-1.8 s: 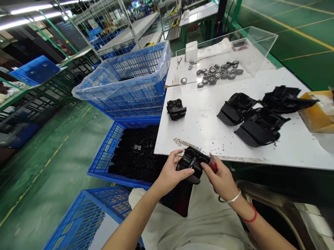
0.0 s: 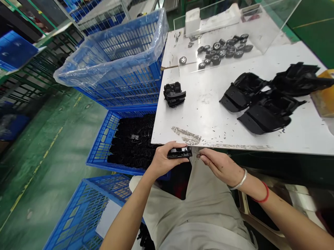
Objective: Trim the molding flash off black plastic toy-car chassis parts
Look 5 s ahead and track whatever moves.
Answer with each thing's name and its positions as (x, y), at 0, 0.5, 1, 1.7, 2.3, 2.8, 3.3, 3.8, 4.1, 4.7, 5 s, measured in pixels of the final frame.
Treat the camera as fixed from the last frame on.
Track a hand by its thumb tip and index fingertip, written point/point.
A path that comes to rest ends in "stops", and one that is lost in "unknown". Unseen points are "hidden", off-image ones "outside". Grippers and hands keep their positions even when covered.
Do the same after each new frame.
red-handled trimming knife: (200, 154) (196, 151) (196, 150) (194, 150) (194, 150) (196, 151) (194, 151) (193, 151) (195, 153) (195, 155) (196, 156)
right hand: (201, 157)/(198, 159) (191, 156)/(199, 158) (190, 156)/(198, 158) (190, 155)/(197, 156) (189, 154)/(196, 156) (191, 156)/(199, 158) (190, 155)/(198, 156) (190, 155)/(196, 158) (193, 158)/(196, 161) stops

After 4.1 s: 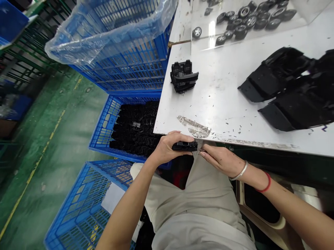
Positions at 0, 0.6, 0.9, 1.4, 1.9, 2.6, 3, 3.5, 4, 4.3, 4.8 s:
red-handled trimming knife: (202, 147) (203, 149) (203, 151) (202, 148) (214, 155) (211, 157) (213, 149) (218, 156) (205, 152) (199, 148) (197, 147)
black plastic toy-car chassis: (185, 147) (185, 146) (185, 146) (185, 144) (186, 148) (192, 167) (188, 159) (186, 149) (181, 141) (179, 139) (178, 139)
left hand: (192, 154)/(192, 141) (192, 153)/(192, 140) (192, 154)/(192, 140) (192, 153)/(192, 139) (194, 154)/(192, 141) (199, 182)/(200, 147) (192, 167)/(193, 151) (190, 156)/(184, 144) (189, 151)/(184, 137) (187, 150)/(182, 136) (186, 150)/(183, 136)
right hand: (201, 153)/(203, 156) (204, 153)/(211, 156) (203, 152)/(210, 156) (201, 152)/(205, 157) (202, 153)/(200, 152) (198, 160)/(193, 155) (202, 145)/(199, 152) (207, 152)/(206, 160) (203, 153)/(205, 156) (200, 148)/(204, 152) (199, 146)/(202, 151)

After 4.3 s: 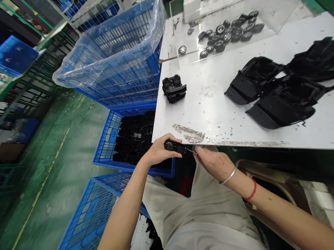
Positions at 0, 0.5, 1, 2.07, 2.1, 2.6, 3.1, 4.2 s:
red-handled trimming knife: (195, 153) (193, 152) (193, 152) (192, 151) (192, 151) (189, 149) (190, 151) (190, 152)
right hand: (195, 153)/(201, 157) (194, 152)/(199, 156) (197, 152)/(199, 156) (195, 153)/(198, 156) (195, 154)/(198, 156) (192, 152)/(193, 154) (191, 153)/(194, 154) (188, 154)/(192, 155)

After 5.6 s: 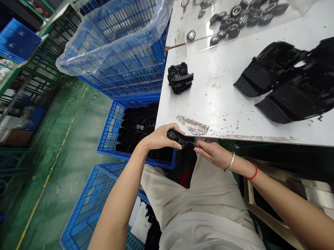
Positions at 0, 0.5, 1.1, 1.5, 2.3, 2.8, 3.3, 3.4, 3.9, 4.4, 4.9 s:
red-handled trimming knife: (197, 145) (195, 145) (196, 146) (218, 158) (217, 161) (205, 118) (189, 63) (179, 62) (130, 147) (134, 168) (135, 174)
black plastic toy-car chassis: (180, 75) (180, 75) (180, 75) (180, 75) (180, 75) (180, 75) (177, 78) (171, 81) (145, 155) (147, 172) (144, 174)
black plastic toy-car chassis: (181, 83) (181, 83) (181, 83) (181, 83) (181, 83) (181, 83) (179, 85) (174, 88) (151, 146) (151, 163) (147, 166)
black plastic toy-car chassis: (177, 138) (178, 138) (177, 138) (166, 130) (182, 54) (178, 60) (169, 66) (160, 68) (129, 174) (133, 191) (129, 192)
left hand: (182, 149)/(182, 135) (182, 148)/(182, 136) (183, 148)/(182, 135) (171, 132)/(171, 123) (183, 52)/(178, 43) (170, 45)/(169, 69) (168, 61)/(167, 66) (159, 66)/(160, 69) (122, 167)/(129, 155) (133, 183)/(140, 177) (122, 188)/(129, 170)
right hand: (195, 149)/(201, 153) (193, 147)/(199, 151) (194, 150)/(201, 154) (211, 158)/(219, 165) (213, 160)/(217, 167) unknown

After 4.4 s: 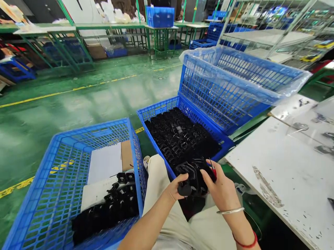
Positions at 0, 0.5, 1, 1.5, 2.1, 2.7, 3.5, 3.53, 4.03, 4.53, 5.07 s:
red-handled trimming knife: (213, 171) (203, 173) (198, 171) (192, 168) (167, 128) (160, 128) (162, 132) stops
black plastic toy-car chassis: (195, 176) (188, 174) (185, 172) (180, 170) hidden hidden hidden hidden hidden hidden hidden
black plastic toy-car chassis: (203, 174) (196, 172) (192, 170) (186, 169) hidden hidden hidden hidden hidden hidden hidden
black plastic toy-car chassis: (185, 181) (177, 177) (174, 172) (172, 168) (146, 119) (151, 124) (155, 128) stops
left hand: (188, 175)/(194, 176) (178, 169)/(185, 160) (173, 163)/(180, 158) (171, 161)/(182, 162) (148, 117)/(147, 117) unknown
right hand: (204, 169)/(207, 161) (195, 170)/(197, 163) (191, 167)/(193, 161) (185, 165)/(186, 159) (165, 130)/(164, 131) (158, 130)/(158, 129) (162, 134)/(158, 131) (162, 134)/(158, 131) (160, 132)/(159, 131) stops

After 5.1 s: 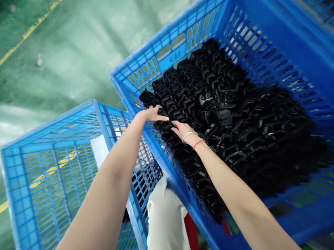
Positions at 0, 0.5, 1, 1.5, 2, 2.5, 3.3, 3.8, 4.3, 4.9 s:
red-handled trimming knife: (175, 126) (176, 127) (175, 127) (191, 167) (231, 194) (232, 109) (191, 109) (189, 110) (191, 110) (193, 118)
black plastic toy-car chassis: (225, 117) (225, 117) (225, 117) (225, 117) (225, 117) (222, 116) (187, 117) (186, 117) (186, 117) (189, 123)
left hand: (169, 120)/(161, 106) (164, 106)/(160, 101) (164, 107)/(153, 101) (165, 104)/(157, 97) (196, 127)/(195, 125) (192, 132)/(192, 128) (194, 134)/(191, 129) (191, 133)/(190, 130) (192, 133)/(190, 130) (187, 127)/(184, 121)
right hand: (172, 129)/(171, 123) (174, 129)/(172, 123) (172, 129)/(173, 123) (187, 164)/(183, 160) (220, 189)/(214, 183) (221, 118)/(223, 108) (190, 111)/(187, 111) (182, 113)/(184, 110) (191, 116)/(187, 110) (192, 125)/(186, 121)

